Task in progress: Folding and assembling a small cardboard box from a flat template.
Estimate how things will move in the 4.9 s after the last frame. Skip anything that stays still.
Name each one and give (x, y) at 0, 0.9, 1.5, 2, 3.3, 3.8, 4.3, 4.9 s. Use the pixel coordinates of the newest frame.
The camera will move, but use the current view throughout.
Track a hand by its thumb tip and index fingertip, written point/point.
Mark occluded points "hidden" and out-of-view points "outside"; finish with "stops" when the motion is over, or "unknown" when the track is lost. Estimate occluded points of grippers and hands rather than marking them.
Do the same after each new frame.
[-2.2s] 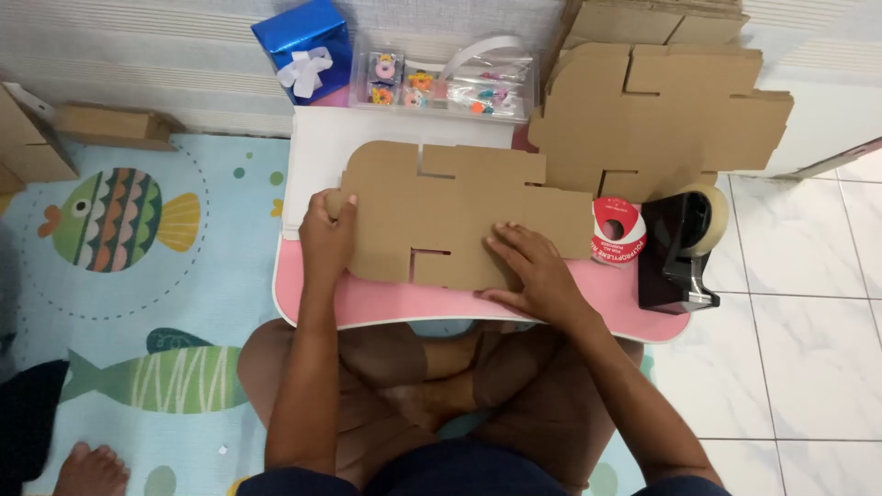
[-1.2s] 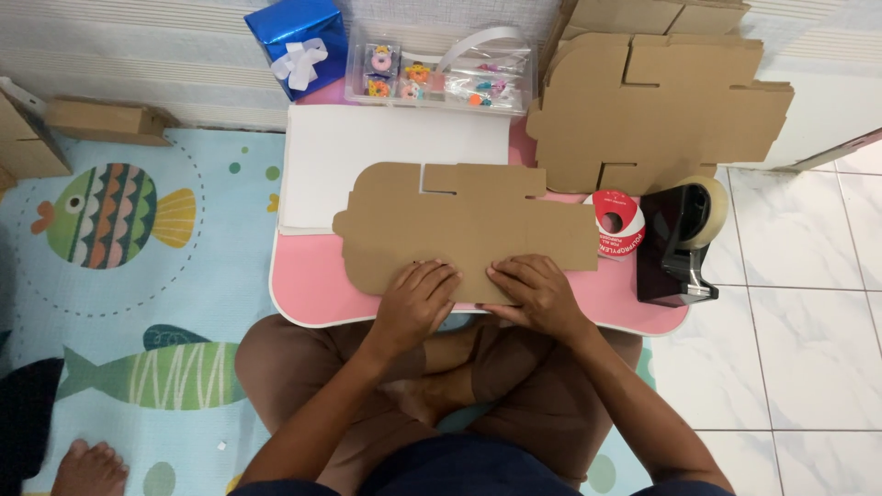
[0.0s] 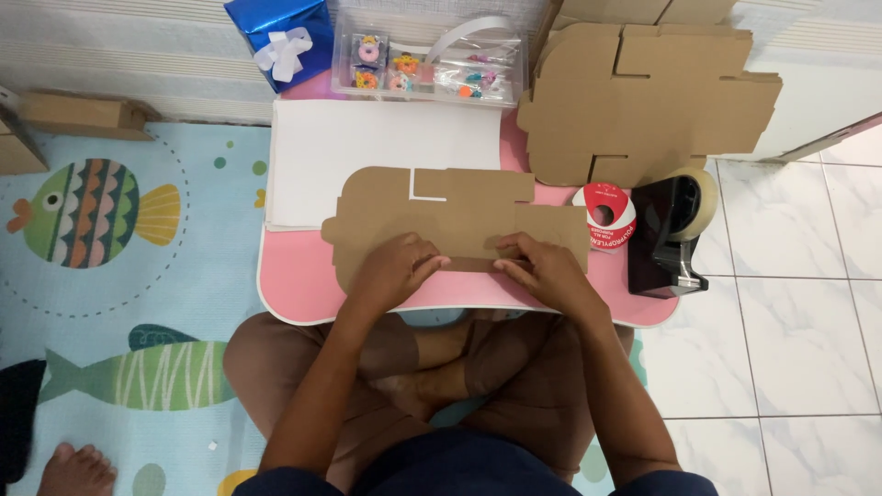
brown cardboard box template: (458, 231) (458, 228) (460, 232) (457, 230) (456, 236) (459, 237) (450, 259) (443, 262)
left hand: (441, 263)/(435, 268) (479, 283)/(468, 250) (486, 309)/(494, 254) (481, 283)/(496, 252) (488, 270)/(474, 214) (465, 275)/(462, 263) (477, 282)/(471, 248) (484, 284)/(487, 227)
right hand: (504, 269)/(500, 249) (489, 259)/(486, 248) (488, 213)/(484, 187) (483, 211)/(478, 183) (491, 263)/(478, 232) (582, 273)/(606, 251) (565, 268)/(583, 241) (541, 270)/(554, 243)

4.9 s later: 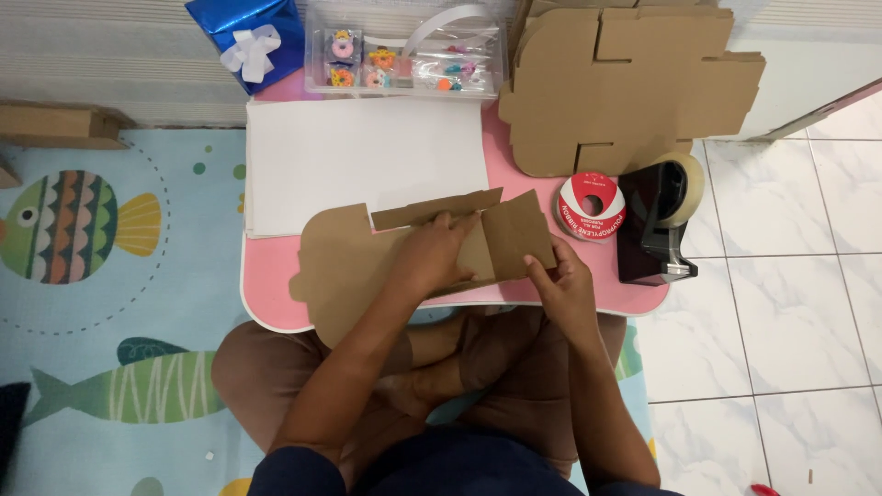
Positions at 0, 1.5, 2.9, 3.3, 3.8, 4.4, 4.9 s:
brown cardboard box template: (430, 256) (411, 260) (393, 251) (395, 249) (412, 245) (419, 252) (419, 252)
left hand: (471, 277)/(472, 219) (411, 229)/(410, 231) (316, 318)/(310, 324) (344, 300)/(315, 286) (342, 292)/(322, 271) (375, 309)/(345, 265) (372, 304)/(351, 258)
right hand: (528, 260)/(540, 232) (413, 301)/(450, 256) (411, 289)/(399, 268) (402, 305)/(395, 268) (440, 290)/(437, 238) (404, 300)/(387, 216) (410, 295)/(397, 226)

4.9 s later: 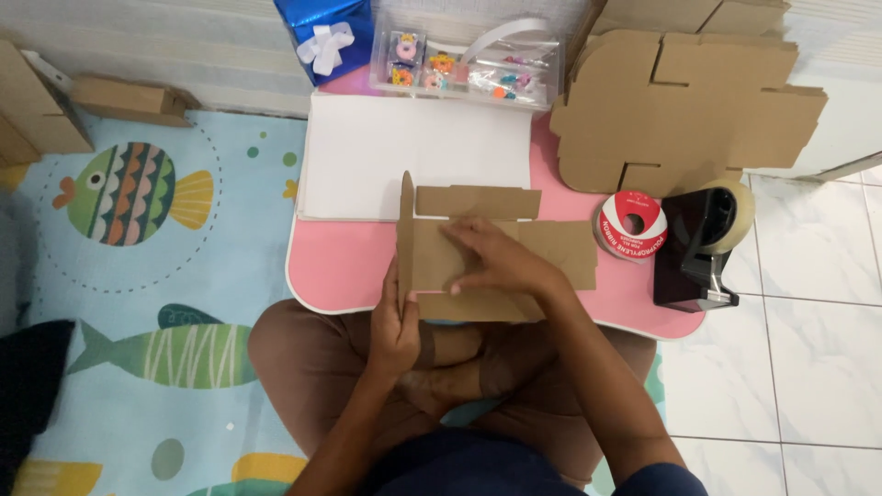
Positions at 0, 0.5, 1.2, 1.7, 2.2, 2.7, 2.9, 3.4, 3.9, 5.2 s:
brown cardboard box template: (462, 255) (475, 258) (470, 240) (478, 244) (487, 245) (484, 242) (479, 245) (469, 242) (470, 237) (478, 209)
left hand: (411, 300)/(396, 254) (438, 312)/(419, 249) (405, 263)/(394, 222) (451, 286)/(451, 233) (486, 301)/(464, 245) (476, 299)/(458, 237) (406, 272)/(408, 235) (369, 261)/(372, 236) (381, 268)/(342, 240) (343, 227)/(350, 198)
right hand: (449, 295)/(442, 227) (448, 302)/(437, 210) (437, 271)/(440, 208) (464, 256)/(458, 219) (522, 204)/(518, 177) (550, 228)/(541, 205) (547, 251)/(542, 231) (481, 332)/(482, 280) (498, 284)/(497, 280) (537, 211)/(541, 201)

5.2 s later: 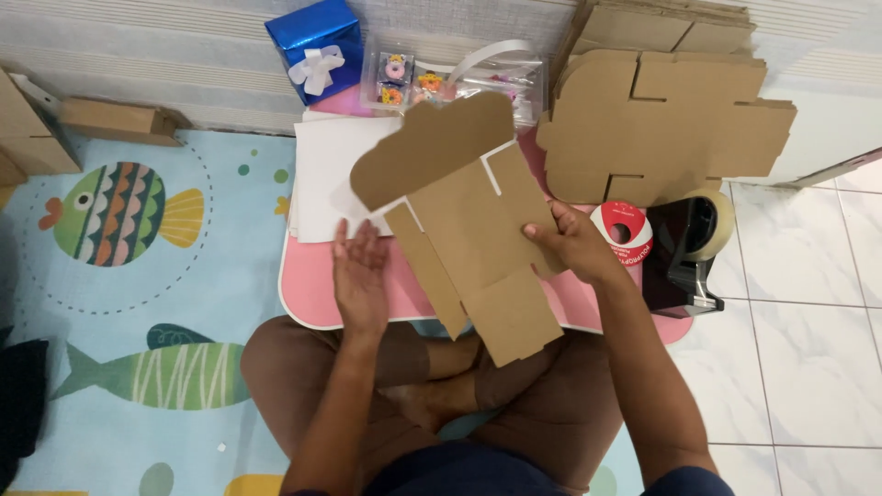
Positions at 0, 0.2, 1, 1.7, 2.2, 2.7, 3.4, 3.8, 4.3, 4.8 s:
brown cardboard box template: (469, 227) (468, 224) (490, 251) (480, 242) (488, 245) (476, 262) (492, 258) (485, 260) stops
left hand: (336, 248)/(342, 219) (391, 273)/(401, 232) (440, 272)/(439, 229) (492, 278)/(477, 246) (457, 221)/(466, 196) (427, 226)/(434, 201) (432, 240)/(420, 233) (425, 234)/(413, 220) (423, 238)/(419, 207) (440, 241)/(446, 223)
right hand: (525, 228)/(529, 218) (529, 236)/(531, 222) (544, 192)/(559, 157) (539, 200)/(546, 189) (548, 201)/(553, 199) (485, 216)/(478, 192) (492, 212)/(499, 204) (494, 217)/(493, 203) (506, 209)/(496, 202) (496, 236)/(492, 216)

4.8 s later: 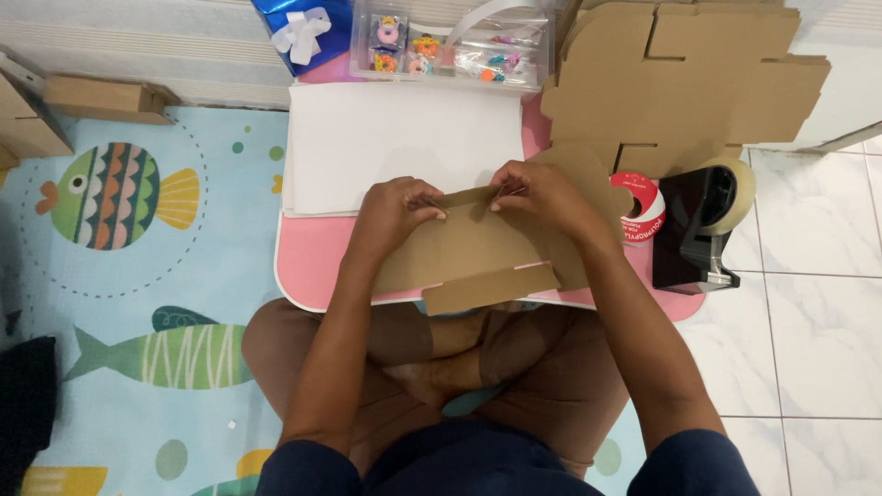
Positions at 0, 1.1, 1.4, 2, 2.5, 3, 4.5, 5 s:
left hand: (438, 218)/(443, 199) (425, 342)/(414, 344) (445, 331)/(433, 306) (449, 333)/(413, 301) (452, 338)/(411, 303) (448, 300)/(452, 286) (464, 299)/(471, 288) (470, 290)/(461, 289)
right hand: (497, 210)/(492, 190) (490, 320)/(483, 293) (495, 294)/(482, 288) (488, 302)/(477, 295) (475, 307)/(455, 298) (485, 305)/(489, 295) (510, 301)/(504, 286) (501, 289)/(497, 284)

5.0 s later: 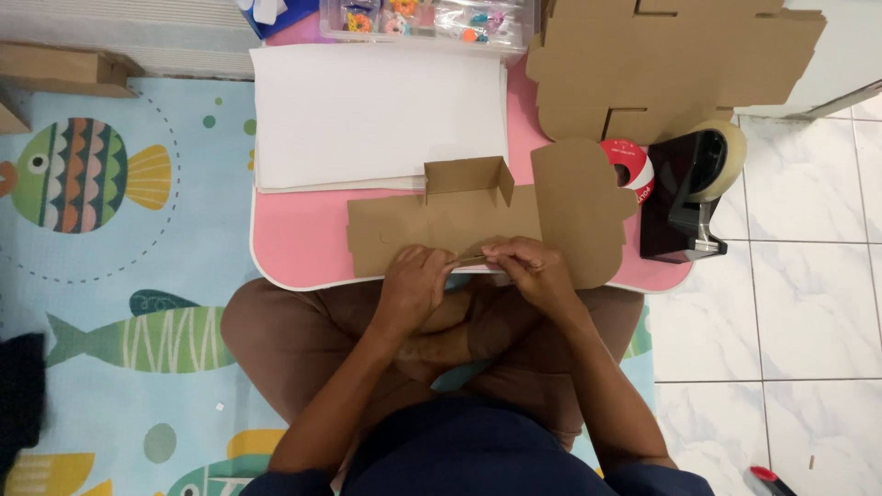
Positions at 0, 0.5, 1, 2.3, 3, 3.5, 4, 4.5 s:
brown cardboard box template: (480, 223) (479, 222) (479, 222) (466, 208) stops
left hand: (458, 263)/(449, 263) (362, 246)/(330, 203) (396, 158)/(386, 121) (417, 243)/(415, 197) (448, 281)/(444, 227) (462, 273)/(456, 199) (463, 211)/(472, 190) (469, 207)/(483, 194)
right hand: (490, 261)/(486, 256) (533, 301)/(559, 237) (507, 312)/(538, 295) (517, 169)/(511, 160) (507, 282)/(508, 179) (497, 278)/(495, 181) (497, 272)/(497, 179) (521, 337)/(529, 211)

